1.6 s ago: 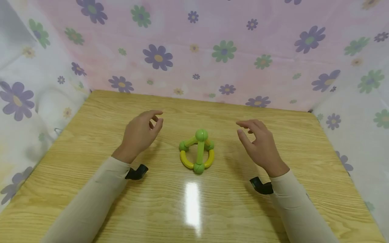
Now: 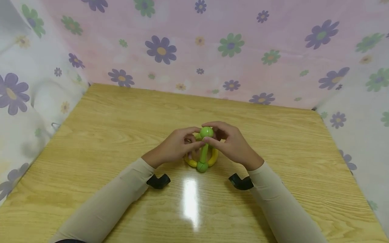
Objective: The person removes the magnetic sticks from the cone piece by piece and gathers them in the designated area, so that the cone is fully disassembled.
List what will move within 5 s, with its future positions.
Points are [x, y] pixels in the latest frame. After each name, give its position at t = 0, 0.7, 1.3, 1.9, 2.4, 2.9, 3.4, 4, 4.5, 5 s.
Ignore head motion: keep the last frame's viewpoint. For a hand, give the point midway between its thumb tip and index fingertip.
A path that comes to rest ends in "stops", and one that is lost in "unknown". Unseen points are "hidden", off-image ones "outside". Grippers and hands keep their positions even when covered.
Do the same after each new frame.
green magnetic ball: [207, 133] [208, 133] [226, 122] [244, 129] [242, 133] [244, 134] [248, 127] stops
light green straight stick: [198, 137] [200, 139] [203, 141] [204, 141] [205, 141] [205, 142] [205, 141] [205, 142] [202, 138] [201, 134]
yellow straight stick: [219, 142] [219, 142] [219, 142] [219, 142] [219, 142] [219, 142] [221, 144] [221, 144] [232, 139] [243, 148]
light green straight stick: [204, 153] [207, 154] [209, 153] [210, 153] [210, 151] [210, 151] [211, 151] [210, 150] [204, 146] [191, 142]
green magnetic ball: [202, 167] [202, 167] [202, 165] [203, 165] [203, 165] [203, 165] [203, 165] [202, 165] [197, 160] [194, 154]
yellow curved stick: [190, 162] [190, 162] [196, 156] [199, 148] [199, 148] [199, 148] [199, 148] [200, 146] [199, 144] [201, 135]
left hand: [210, 138] [211, 144] [213, 143] [214, 142] [215, 149] [215, 149] [216, 149] [215, 148] [210, 144] [202, 139]
right hand: [207, 134] [207, 134] [226, 122] [244, 130] [243, 134] [246, 133] [222, 144] [217, 150] [225, 149] [238, 153]

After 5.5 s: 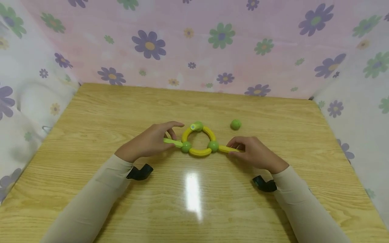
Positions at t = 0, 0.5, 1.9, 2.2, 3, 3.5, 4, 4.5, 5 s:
light green straight stick: [195, 127] [195, 127] [195, 127] [195, 127] [203, 125] [203, 126] [205, 126] [229, 107] [258, 118]
yellow straight stick: [229, 149] [229, 150] hidden hidden [219, 167] [223, 174] stops
light green straight stick: [173, 142] [172, 146] [173, 148] [173, 148] [169, 153] [167, 157] stops
green magnetic ball: [186, 146] [186, 147] [186, 147] [186, 147] [178, 152] [177, 159] stops
green magnetic ball: [199, 126] [200, 127] [200, 127] [200, 127] [197, 136] [196, 140] stops
green magnetic ball: [213, 146] [213, 148] [213, 149] [213, 149] [205, 160] [205, 166] stops
yellow curved stick: [200, 153] [199, 153] [199, 153] [199, 153] [189, 162] [190, 169] stops
yellow curved stick: [210, 133] [210, 134] [209, 132] [207, 133] [206, 145] [206, 150] stops
left hand: [183, 136] [181, 143] [195, 131] [195, 132] [197, 135] [201, 140] stops
right hand: [232, 152] [232, 153] [203, 130] [196, 130] [208, 120] [209, 122] [208, 125] [230, 107] [259, 110]

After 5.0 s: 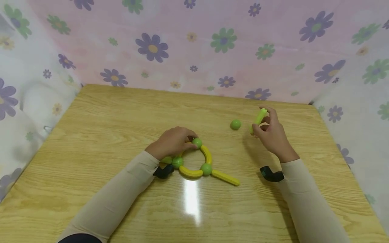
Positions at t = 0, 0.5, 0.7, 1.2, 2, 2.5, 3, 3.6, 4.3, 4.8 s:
light green straight stick: [259, 121] [252, 133] [250, 134] stops
yellow straight stick: [226, 178] [226, 178] [226, 178] [226, 178] [228, 173] [224, 171] [223, 170] [232, 167] [257, 130] [256, 134]
left hand: [202, 144] [201, 144] [201, 143] [202, 140] [216, 165] [216, 170] stops
right hand: [260, 114] [254, 130] [253, 131] [255, 125] [225, 167] [223, 174] [225, 174] [233, 167] [259, 124] [258, 129]

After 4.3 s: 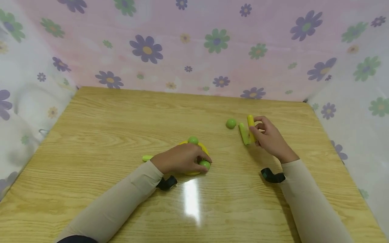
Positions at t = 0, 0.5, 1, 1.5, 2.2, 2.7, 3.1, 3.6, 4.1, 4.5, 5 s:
light green straight stick: [147, 158] [147, 158] [147, 158] [147, 158] hidden hidden [154, 136] [176, 130] [187, 133] [191, 136] [195, 145]
green magnetic ball: hidden hidden hidden hidden hidden hidden [174, 151] [175, 143] [177, 144] [180, 145] [184, 150]
green magnetic ball: [193, 140] [193, 140] [193, 140] [193, 140] [193, 140] [193, 143] [199, 146] [197, 160] [186, 169] [185, 173] [183, 179]
green magnetic ball: [205, 165] [205, 166] [204, 165] [205, 165] [203, 165] [204, 166] [195, 172] [171, 172] [158, 167] [158, 167] hidden
yellow curved stick: [184, 142] [184, 142] [184, 142] [184, 142] [182, 145] [180, 146] [186, 144] [188, 147] [186, 152] [189, 157] [191, 164]
yellow curved stick: [192, 174] [192, 174] [192, 174] [192, 174] [192, 174] [188, 171] [180, 168] [164, 162] hidden hidden hidden
yellow curved stick: [204, 148] [204, 148] [204, 148] [204, 148] [204, 148] [203, 148] [203, 162] [184, 174] [169, 176] [168, 177] [166, 179]
left hand: [213, 169] [213, 170] [213, 170] [213, 169] [193, 156] [184, 154] [182, 149] [179, 145] [182, 146] [185, 148] [190, 152]
right hand: [254, 123] [254, 128] [253, 129] [254, 128] [206, 138] [198, 145] [202, 148] [200, 161] [192, 171] [198, 154] [202, 146]

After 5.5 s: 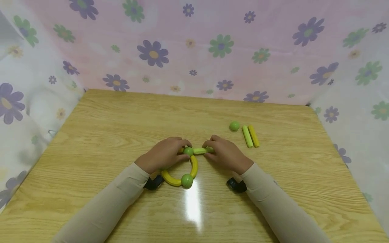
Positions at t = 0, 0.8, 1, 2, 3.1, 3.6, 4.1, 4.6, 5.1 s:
light green straight stick: [202, 151] [208, 143] [215, 136] [263, 125] hidden [260, 136] stops
left hand: [194, 154] [194, 154] [194, 154] [194, 153] [186, 151] [186, 152] [189, 152] stops
right hand: [207, 153] [212, 146] [220, 141] [266, 129] [255, 128] [214, 150] [198, 157] [199, 161] [199, 161]

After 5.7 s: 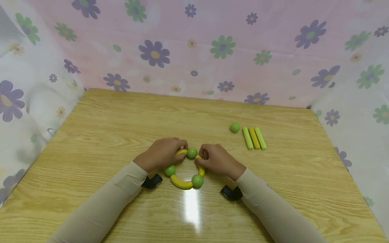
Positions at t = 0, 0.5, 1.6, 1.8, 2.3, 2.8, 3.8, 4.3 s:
green magnetic ball: [192, 153] [193, 152] [214, 150] [218, 151] [211, 167] [207, 174] stops
green magnetic ball: [198, 181] [199, 180] [202, 173] [204, 172] [184, 172] [178, 169] stops
green magnetic ball: [170, 170] [171, 170] [178, 161] [179, 159] [180, 145] [185, 142] stops
yellow curved stick: [201, 169] [203, 168] [214, 167] [216, 167] [198, 178] [191, 180] stops
yellow curved stick: [182, 152] [182, 151] [182, 147] [185, 146] [194, 142] [197, 143] [210, 145] [223, 153]
yellow curved stick: [181, 184] [182, 183] [186, 175] [189, 175] [175, 163] stops
left hand: [190, 155] [191, 154] [191, 151] [190, 154] [187, 147] [192, 145] stops
right hand: [201, 161] [202, 160] [215, 150] [219, 152] [211, 168] [204, 153] [214, 147] [226, 154]

